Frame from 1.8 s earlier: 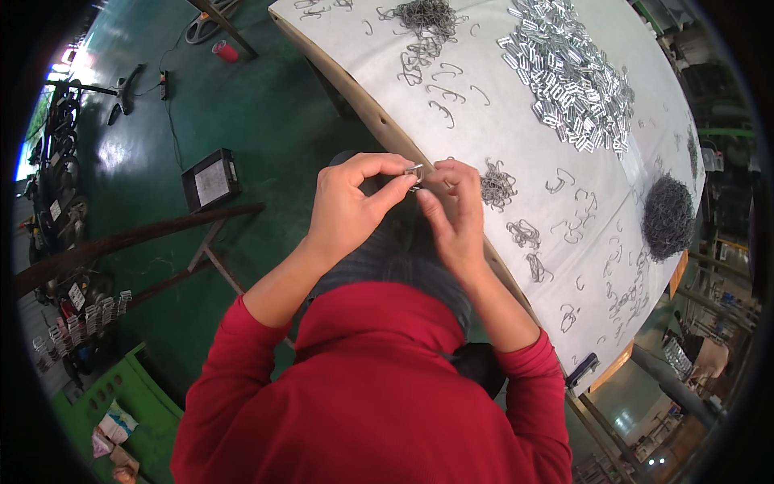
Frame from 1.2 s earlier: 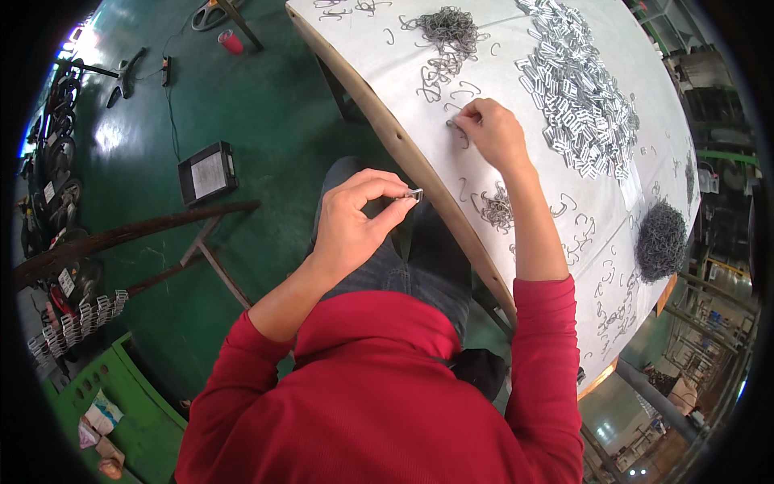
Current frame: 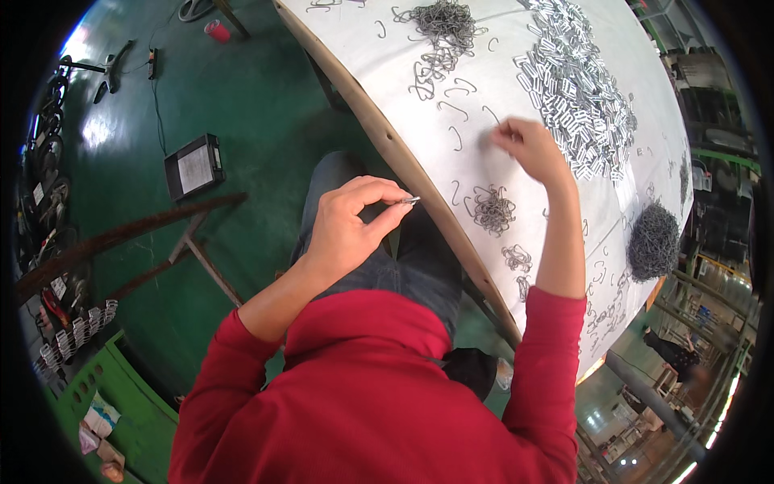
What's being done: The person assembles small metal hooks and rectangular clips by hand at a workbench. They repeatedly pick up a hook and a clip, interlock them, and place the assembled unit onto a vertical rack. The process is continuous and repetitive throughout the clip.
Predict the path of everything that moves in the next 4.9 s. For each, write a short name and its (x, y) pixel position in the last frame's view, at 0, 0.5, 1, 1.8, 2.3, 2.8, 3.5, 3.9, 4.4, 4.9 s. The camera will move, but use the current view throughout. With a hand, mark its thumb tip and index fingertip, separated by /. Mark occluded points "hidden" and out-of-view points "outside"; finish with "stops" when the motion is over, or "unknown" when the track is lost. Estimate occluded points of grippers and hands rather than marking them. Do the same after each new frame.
chain of linked metal clips and hooks: (411, 201) (415, 200) (423, 209) (442, 232) (435, 234) (429, 218) (409, 194) (397, 195) (399, 197) (407, 206)
small wire hook: (456, 91) (464, 105) (432, 204) (433, 244) (429, 242) hidden hidden hidden hidden hidden
rectangular silver clip: hidden hidden hidden hidden (552, 127) (480, 138) (413, 190) (402, 192) (404, 194) (413, 203)
left hand: (402, 207)/(404, 198) (406, 206)/(410, 197) (411, 215)/(415, 204) (550, 138)/(555, 136) (535, 128)/(539, 130) (476, 140)/(475, 136) (401, 198)/(404, 187) (391, 200)/(391, 190) (394, 203)/(394, 193) (402, 211)/(404, 202)
right hand: (496, 137)/(499, 137) (465, 112)/(467, 111) (439, 210)/(436, 210) (437, 249)/(441, 247) (431, 249)/(436, 246) (435, 232)/(439, 229) (432, 191)/(445, 176) (439, 113)/(439, 91) (432, 89)/(440, 91) (429, 86)/(441, 87)

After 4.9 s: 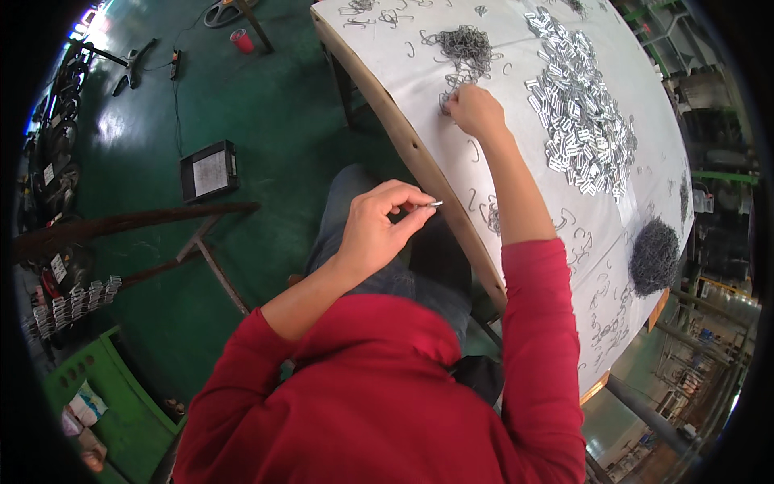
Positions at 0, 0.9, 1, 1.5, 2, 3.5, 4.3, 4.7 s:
chain of linked metal clips and hooks: (431, 206) (447, 220) (442, 222) (454, 237) (442, 229) (346, 129) (302, 120) (254, 159)
rectangular silver clip: (435, 203) (448, 219) (445, 221) (453, 243) (449, 230) hidden hidden hidden
small wire hook: (445, 106) (460, 211) (460, 217) (446, 252) (456, 232) hidden hidden hidden
rectangular silver clip: hidden hidden hidden hidden (472, 178) (333, 106) (311, 75) (272, 94)
small wire hook: (504, 131) (504, 131) (504, 131) (504, 131) (504, 131) (499, 124) (364, 69) (251, 84)
left hand: (425, 210)/(428, 202) (438, 223)/(441, 192) (431, 208)/(434, 177) (540, 143)/(543, 143) (469, 179)/(466, 173) (326, 111)/(324, 103) (298, 83)/(303, 73) (260, 102)/(267, 83)
right hand: (447, 105)/(458, 106) (463, 216)/(482, 207) (466, 225)/(486, 220) (450, 257)/(473, 256) (458, 241)/(478, 236) (502, 124)/(508, 123) (377, 69)/(364, 62) (281, 65)/(256, 67)

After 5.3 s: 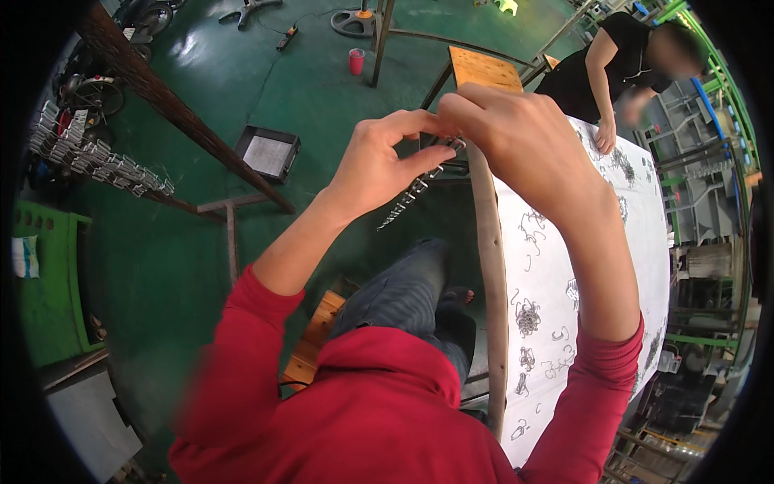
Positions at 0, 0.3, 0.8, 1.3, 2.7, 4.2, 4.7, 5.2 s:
chain of linked metal clips and hooks: (414, 190) (410, 168) (215, 160) (92, 243) hidden hidden hidden hidden
rectangular silver clip: (456, 146) (427, 109) (164, 4) hidden hidden hidden hidden hidden
left hand: (443, 149)/(442, 132) (412, 102)/(414, 86) (142, 13)/outside unknown
right hand: (472, 135)/(462, 120) (469, 86)/(457, 51) (475, 234)/(475, 205) (485, 224)/(481, 210) (487, 222)/(483, 209) (475, 232)/(472, 212) (544, 256)/(541, 247) (543, 238)/(539, 230)

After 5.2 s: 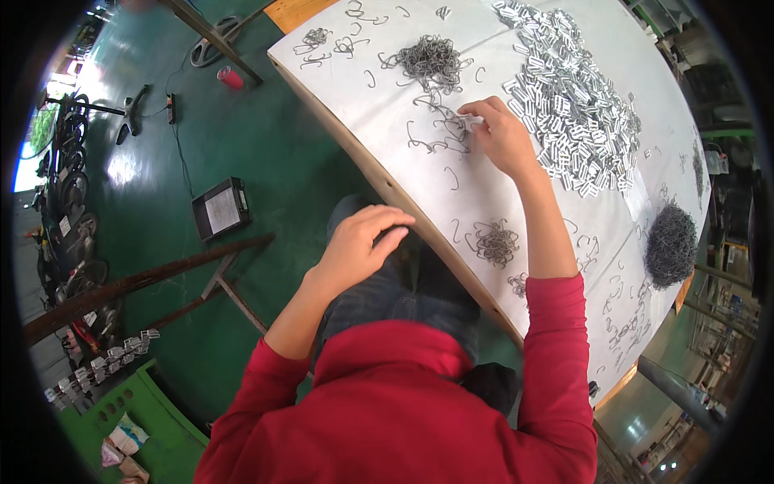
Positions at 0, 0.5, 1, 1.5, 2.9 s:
small wire hook: hidden (467, 147) (501, 184) (536, 191) hidden
rectangular silver clip: hidden hidden hidden (502, 146) (495, 163)
left hand: (402, 235)/(409, 222) (416, 171)/(423, 163) (514, 117)/(514, 108) (496, 151)/(501, 141) (490, 168)/(491, 157)
right hand: (474, 127)/(462, 120) (478, 149)/(483, 146) (506, 191)/(509, 188) (543, 191)/(538, 189) (620, 308)/(618, 303)

